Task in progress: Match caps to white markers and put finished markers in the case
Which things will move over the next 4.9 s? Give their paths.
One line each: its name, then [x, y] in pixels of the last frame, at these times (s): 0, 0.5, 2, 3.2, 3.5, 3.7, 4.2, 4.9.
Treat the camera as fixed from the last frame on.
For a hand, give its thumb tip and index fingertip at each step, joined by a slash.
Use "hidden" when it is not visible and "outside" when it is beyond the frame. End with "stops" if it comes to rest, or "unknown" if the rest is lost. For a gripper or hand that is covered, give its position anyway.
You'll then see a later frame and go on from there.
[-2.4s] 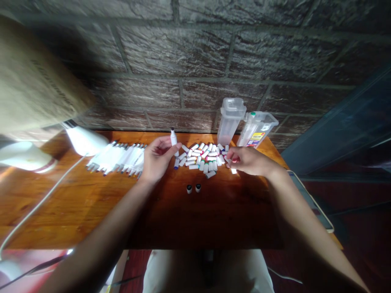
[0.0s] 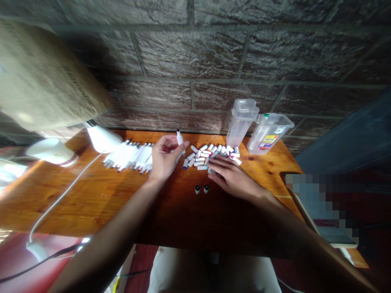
white dual-tip marker: [181, 142] [182, 142] [192, 151] [194, 154] [194, 154] [193, 152] [198, 159] [199, 161]
left hand: [188, 144]/[178, 140] [189, 143]/[181, 139] [194, 153]/[200, 144] [193, 155]/[195, 143] [192, 155]/[194, 142] [194, 155]/[196, 144] [199, 163]/[201, 153] [198, 166]/[204, 153]
right hand: [210, 175]/[204, 164] [199, 173]/[191, 165] [199, 172]/[190, 164] [200, 177]/[197, 171] [209, 168]/[203, 165] [216, 156]/[214, 159] [207, 171]/[205, 166] [205, 177]/[205, 169]

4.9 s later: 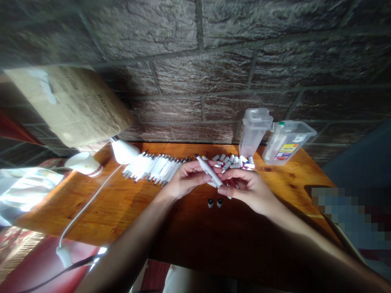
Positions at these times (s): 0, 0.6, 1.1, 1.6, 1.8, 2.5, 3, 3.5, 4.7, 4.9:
white dual-tip marker: [211, 173] [215, 178] [218, 186] [225, 176] [226, 174] [226, 171] [225, 172] [221, 172] [221, 167] [218, 166]
left hand: [210, 178]/[216, 165] [212, 179]/[219, 168] [214, 183]/[219, 175] [214, 171]/[217, 170] [212, 171]/[214, 172] [215, 176]/[212, 180] [216, 178]/[213, 176] [214, 180]/[213, 168] [213, 171]/[218, 167] [212, 167]/[214, 175]
right hand: [218, 191]/[217, 181] [219, 191]/[217, 185] [222, 197]/[214, 189] [231, 184]/[224, 169] [225, 184]/[222, 168] [234, 178]/[226, 163] [233, 178]/[226, 164] [231, 177]/[224, 171] [236, 168]/[232, 177] [234, 169]/[228, 179]

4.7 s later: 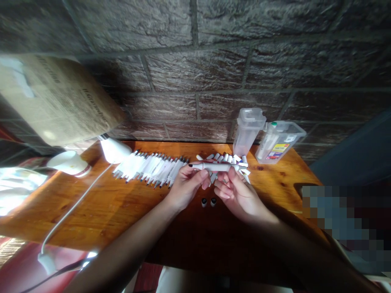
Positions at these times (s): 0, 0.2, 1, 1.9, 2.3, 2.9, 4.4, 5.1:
white dual-tip marker: [215, 167] [212, 166] [199, 157] [187, 156] [190, 157] [193, 160] stops
white cap with yellow-brown end: hidden hidden hidden hidden hidden [231, 169] [220, 200] [220, 200]
left hand: [207, 171]/[211, 167] [206, 167]/[208, 174] [190, 152]/[196, 150] [183, 151]/[187, 142] [188, 154]/[191, 144] [194, 157]/[197, 146] [196, 160]/[199, 150] [197, 161]/[201, 151]
right hand: [230, 168]/[225, 177] [228, 169]/[222, 178] [217, 180]/[216, 164] [238, 169]/[239, 173] [239, 170]/[237, 172] [230, 174]/[225, 165] [213, 182]/[212, 182] [213, 183]/[211, 181]

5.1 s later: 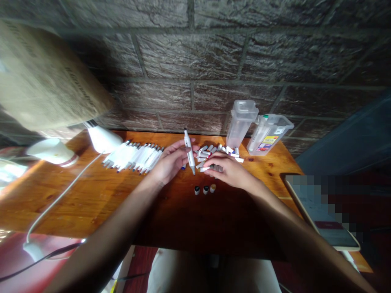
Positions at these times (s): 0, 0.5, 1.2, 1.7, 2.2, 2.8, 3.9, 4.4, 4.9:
white cap with yellow-brown end: [205, 168] [237, 163] [222, 187] [221, 188] stops
right hand: [206, 172]/[204, 170] [235, 170]/[231, 165] [226, 191]/[217, 190] [222, 195]/[219, 189] [224, 193]/[219, 187] [232, 173]/[233, 167] [240, 157]/[239, 153] [235, 157]/[235, 158] [232, 159]/[229, 160]

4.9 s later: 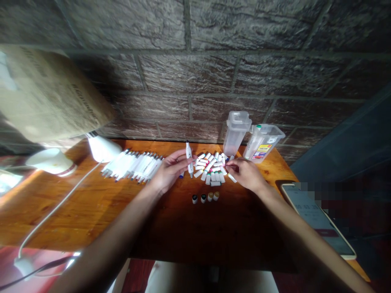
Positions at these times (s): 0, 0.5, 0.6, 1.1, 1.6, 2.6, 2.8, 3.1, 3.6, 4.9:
white dual-tip marker: [189, 159] [188, 156] [182, 153] [175, 150] [176, 150] [179, 153] stops
left hand: [193, 160]/[192, 153] [191, 157]/[190, 151] [186, 153]/[185, 148] [179, 147]/[176, 145] [181, 149]/[177, 146] [182, 150]/[180, 146] stops
right hand: [228, 167]/[226, 168] [228, 166]/[226, 168] [228, 163]/[226, 165] [217, 173]/[212, 167] [212, 176]/[204, 170] [225, 170]/[217, 163] [225, 168]/[218, 163] [226, 168]/[219, 162] [222, 164]/[216, 157] [228, 158]/[225, 155]

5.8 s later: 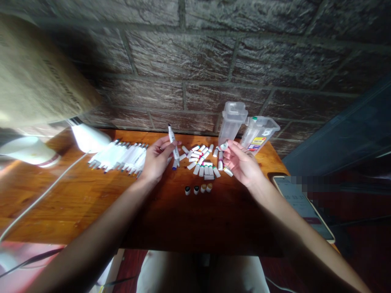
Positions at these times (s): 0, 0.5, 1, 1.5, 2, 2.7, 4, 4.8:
white dual-tip marker: [173, 144] [174, 144] [176, 145] [176, 146] [176, 146] [182, 150] [211, 174] [207, 177]
white marker cap: [224, 146] [217, 157] hidden hidden hidden hidden hidden hidden
left hand: [178, 143]/[176, 139] [178, 143]/[176, 138] [181, 144]/[179, 140] [181, 145]/[178, 140] [182, 145]/[179, 140] [183, 147]/[181, 145] [206, 180]/[210, 178] [201, 187]/[207, 183]
right hand: [227, 142]/[228, 145] [214, 158]/[213, 156] [220, 157]/[218, 154] [218, 159]/[217, 154] [232, 156]/[223, 151] [217, 154]/[212, 153] [214, 171]/[206, 164] [214, 174]/[198, 163]

